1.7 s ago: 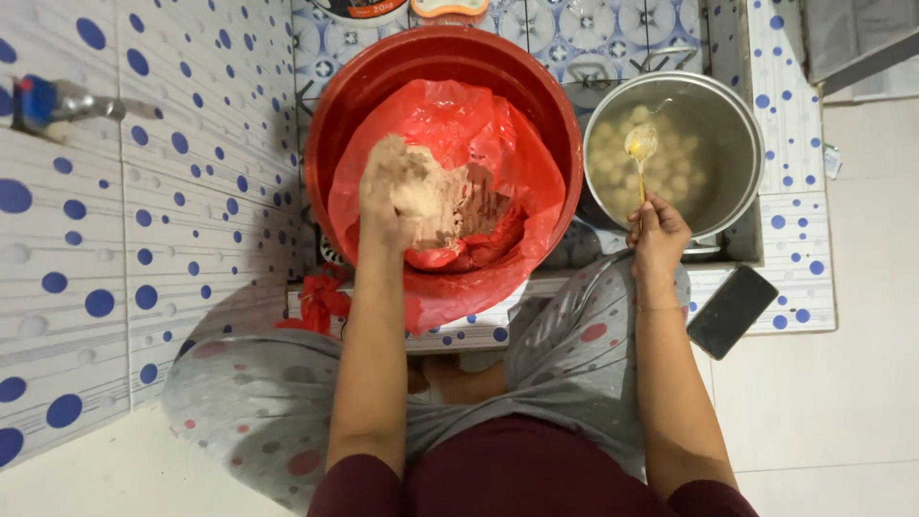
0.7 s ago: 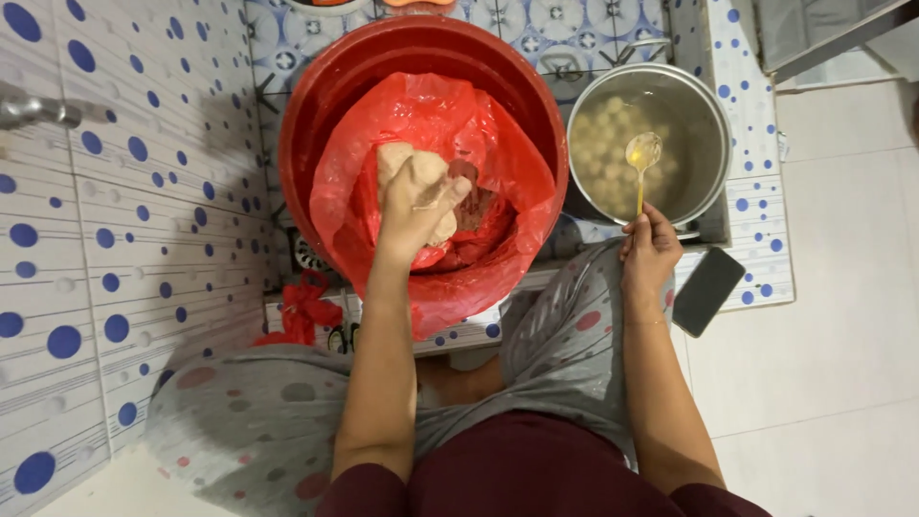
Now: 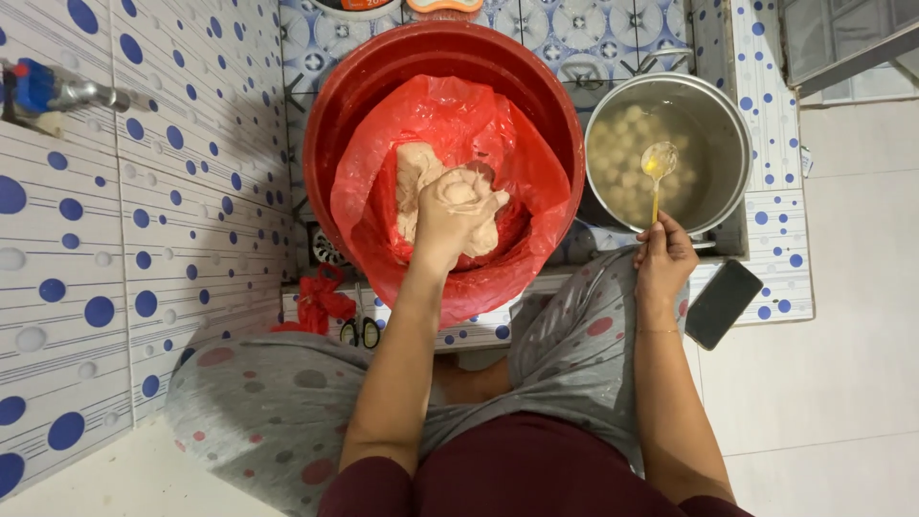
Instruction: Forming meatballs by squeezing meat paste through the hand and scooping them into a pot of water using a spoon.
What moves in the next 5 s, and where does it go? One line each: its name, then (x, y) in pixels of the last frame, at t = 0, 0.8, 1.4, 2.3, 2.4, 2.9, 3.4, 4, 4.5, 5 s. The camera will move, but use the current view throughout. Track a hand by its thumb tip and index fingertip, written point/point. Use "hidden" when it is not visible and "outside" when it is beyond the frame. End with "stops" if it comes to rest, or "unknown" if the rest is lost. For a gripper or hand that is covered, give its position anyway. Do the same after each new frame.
gold metal spoon: (656, 187) (656, 187) (657, 187) (649, 163) (638, 158) (578, 164) (516, 184) (495, 199) (573, 201) (663, 152)
pale round meatball: hidden hidden hidden hidden hidden (462, 180) (471, 193) (462, 191) (544, 177) hidden
left hand: (511, 199)/(488, 183) (502, 193)/(483, 176) (488, 187)/(479, 191) (511, 196)/(492, 174) (508, 200)/(491, 173) (498, 184)/(477, 187) (515, 201)/(491, 188) (491, 198)/(486, 198) (466, 210)/(469, 201) (461, 212)/(466, 209)
right hand: (660, 223)/(657, 211) (660, 222)/(657, 212) (661, 222)/(657, 211) (658, 210)/(656, 195) (650, 207)/(647, 192) (606, 211)/(601, 191) (570, 235)/(552, 215) (541, 244)/(522, 227) (612, 228)/(602, 231) (675, 175)/(674, 167)

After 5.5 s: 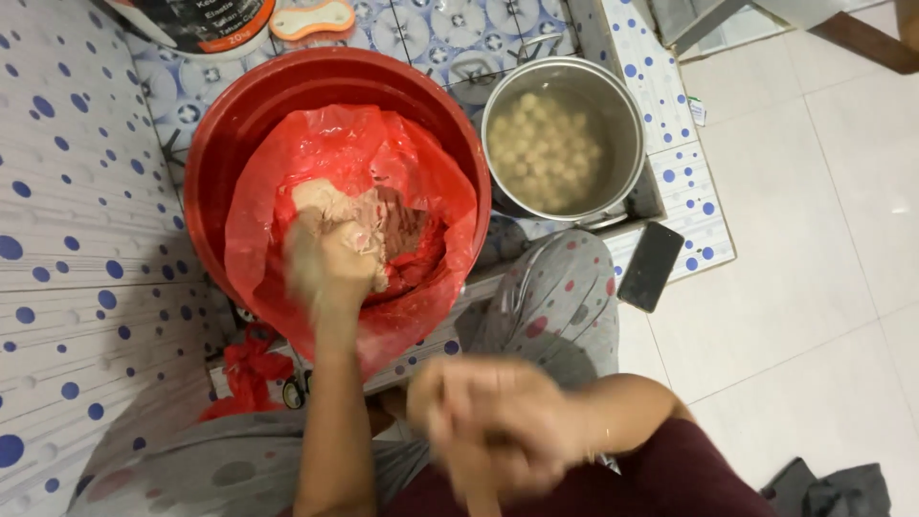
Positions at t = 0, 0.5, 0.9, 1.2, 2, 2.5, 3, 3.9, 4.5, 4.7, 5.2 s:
gold metal spoon: (481, 500) (374, 509) (341, 507) outside (424, 272) (427, 267) (467, 228) (532, 171) stops
pale pink meat paste: (350, 227) (349, 228) (340, 229) (337, 229) (336, 245) (335, 238) (325, 244) (340, 249) (328, 253) (332, 255) (321, 260)
left hand: (374, 265)/(352, 234) (379, 231)/(373, 242) (378, 237)/(371, 241) (374, 230)/(366, 240) (348, 221)/(332, 214) (424, 221)/(393, 208) (335, 213)/(304, 236) (387, 225)/(375, 219) (348, 219)/(364, 238) (393, 231)/(373, 219) (367, 223)/(351, 248)
right hand: (457, 402)/(432, 426) outside outside (433, 464)/(406, 482) (458, 287)/(448, 286) (452, 281)/(443, 276) (500, 247)/(493, 245) (551, 202)/(540, 200) stops

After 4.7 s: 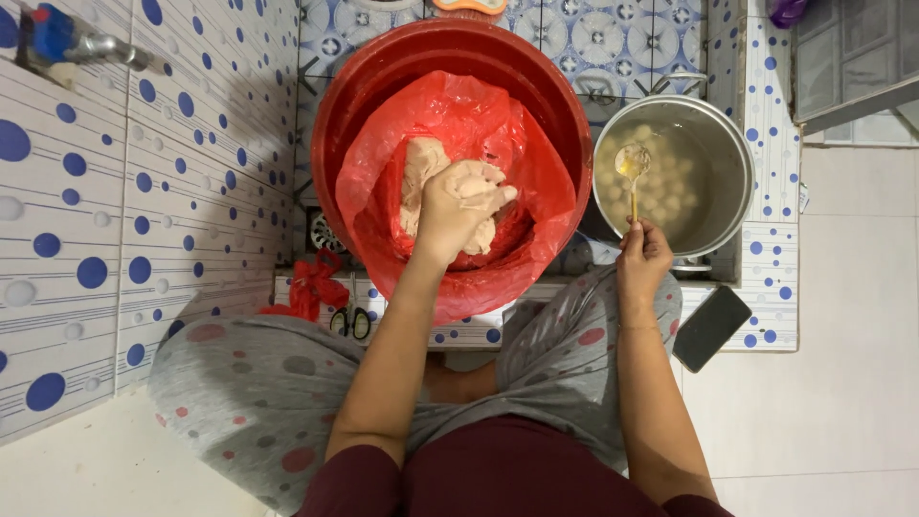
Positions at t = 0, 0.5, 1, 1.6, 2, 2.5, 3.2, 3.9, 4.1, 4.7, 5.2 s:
gold metal spoon: (633, 188) (632, 188) (631, 187) (632, 188) (632, 188) (632, 186) (572, 171) (520, 186) (513, 189) (538, 225) (689, 184)
pale round meatball: hidden hidden hidden hidden hidden hidden hidden (480, 191) (471, 189) (510, 199) (671, 179)
left hand: (515, 192)/(500, 176) (500, 175)/(475, 193) (511, 197)/(500, 185) (493, 184)/(493, 180) (503, 201)/(494, 194) (515, 186)/(500, 175) (492, 188)/(494, 182) (525, 211)/(506, 200) (516, 200)/(502, 201) (479, 207)/(480, 200) (484, 202)/(474, 204)
right hand: (640, 222)/(630, 217) (638, 222)/(628, 218) (638, 222)/(628, 217) (638, 222)/(628, 217) (639, 221)/(630, 216) (640, 226)/(629, 220) (604, 218)/(592, 212) (568, 236)/(562, 222) (563, 240)/(550, 226) (580, 245)/(569, 245) (706, 207)/(699, 202)

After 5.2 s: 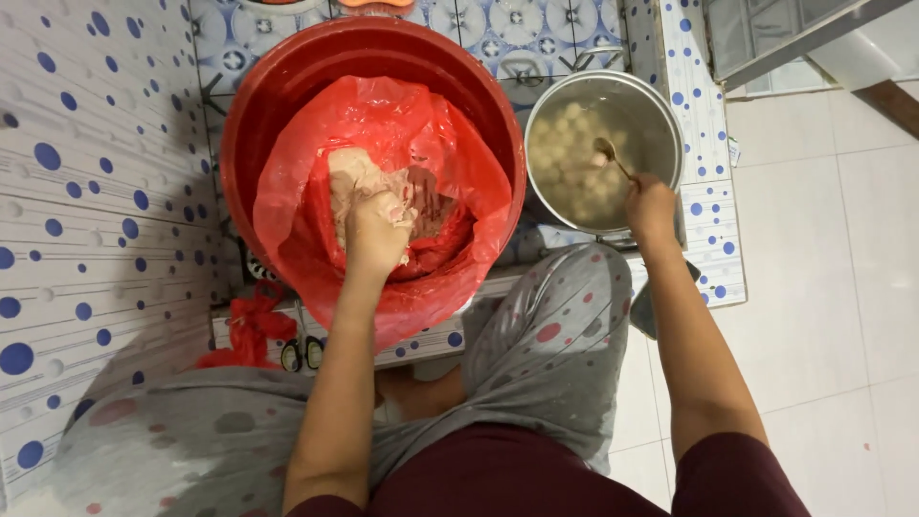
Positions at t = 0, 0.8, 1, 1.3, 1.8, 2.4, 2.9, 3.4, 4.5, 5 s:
gold metal spoon: (617, 162) (460, 271) (457, 271) (464, 270) (537, 215) (554, 202) stops
pale pink meat paste: (373, 197) (380, 237) (372, 241) (383, 229) (397, 250) (371, 240) (350, 211) (347, 215) (344, 227) (351, 220)
left hand: (410, 214)/(399, 219) (407, 197)/(392, 209) (434, 226)/(427, 210) (462, 223)/(432, 208) (391, 182)/(372, 171) (345, 166)/(365, 192) (396, 189)/(370, 175) (395, 198)/(374, 188) (382, 193)/(375, 200) (405, 207)/(382, 212)
right hand: (637, 183)/(630, 179) (493, 279)/(485, 278) (493, 286)/(482, 286) (503, 287)/(488, 285) (565, 246)/(556, 238) (570, 236)/(563, 228) stops

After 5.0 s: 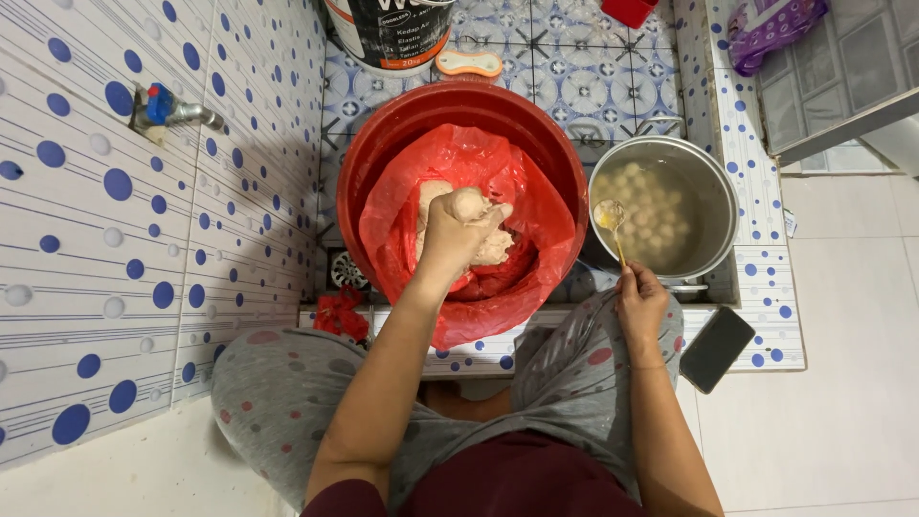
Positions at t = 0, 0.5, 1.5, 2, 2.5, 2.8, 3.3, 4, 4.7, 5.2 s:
gold metal spoon: (616, 237) (616, 238) (616, 238) (612, 207) (537, 212) (526, 214) (529, 256) (688, 216) (529, 270) (525, 265)
pale round meatball: hidden hidden hidden hidden (493, 215) (483, 215) (504, 236) hidden hidden hidden
left hand: (509, 216)/(490, 219) (521, 210)/(505, 200) (522, 220)/(507, 193) (513, 213)/(505, 208) (526, 231)/(514, 215) (533, 231)/(517, 226) (492, 237)/(490, 234) (479, 245)/(484, 241) (524, 226)/(508, 213) (507, 221)/(507, 212)
right hand: (630, 268)/(624, 261) (629, 269)/(624, 261) (629, 269)/(624, 261) (632, 247)/(627, 237) (579, 259)/(569, 245) (568, 261)/(558, 247) (563, 275)/(554, 274) (698, 235)/(694, 230) (561, 287)/(553, 284) (557, 289)/(546, 281)

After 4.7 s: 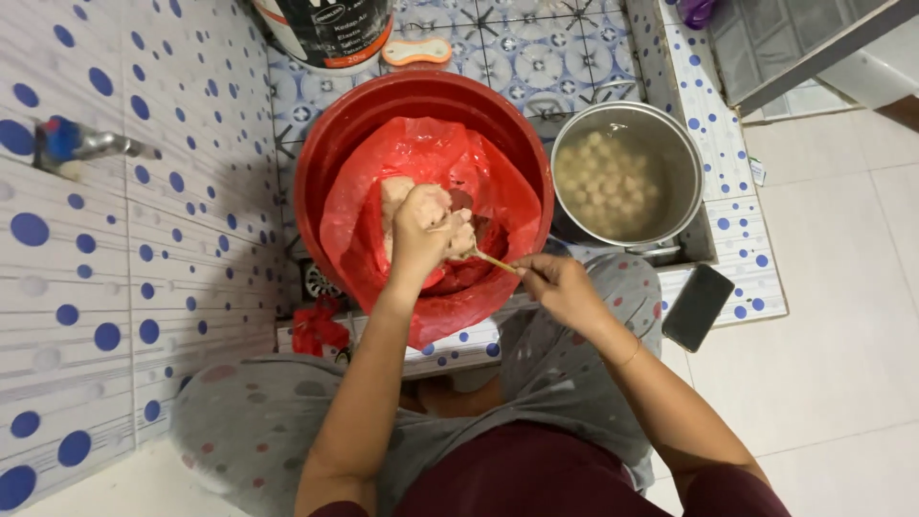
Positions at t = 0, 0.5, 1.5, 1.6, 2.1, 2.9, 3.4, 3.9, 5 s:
gold metal spoon: (485, 257) (478, 253) (449, 264) (441, 266) (449, 282) (471, 266) (472, 260) (473, 258) (509, 229)
pale pink meat paste: (425, 218) (420, 218) (415, 221) (411, 220) (405, 221) (402, 221) (404, 217) stops
left hand: (471, 213)/(453, 203) (456, 211)/(455, 201) (420, 196)/(413, 192) (419, 201)/(407, 197) (424, 186)/(425, 200) (445, 202)/(426, 214) (451, 211)/(439, 208) (439, 200)/(435, 194) (465, 215)/(447, 198)
right hand: (519, 270)/(512, 268) (513, 273)/(502, 266) (480, 281)/(466, 273) (470, 285)/(458, 279) (478, 299)/(464, 295) (513, 291)/(497, 279) (513, 286)/(500, 275) (516, 282)/(503, 271) (541, 260)/(532, 248)

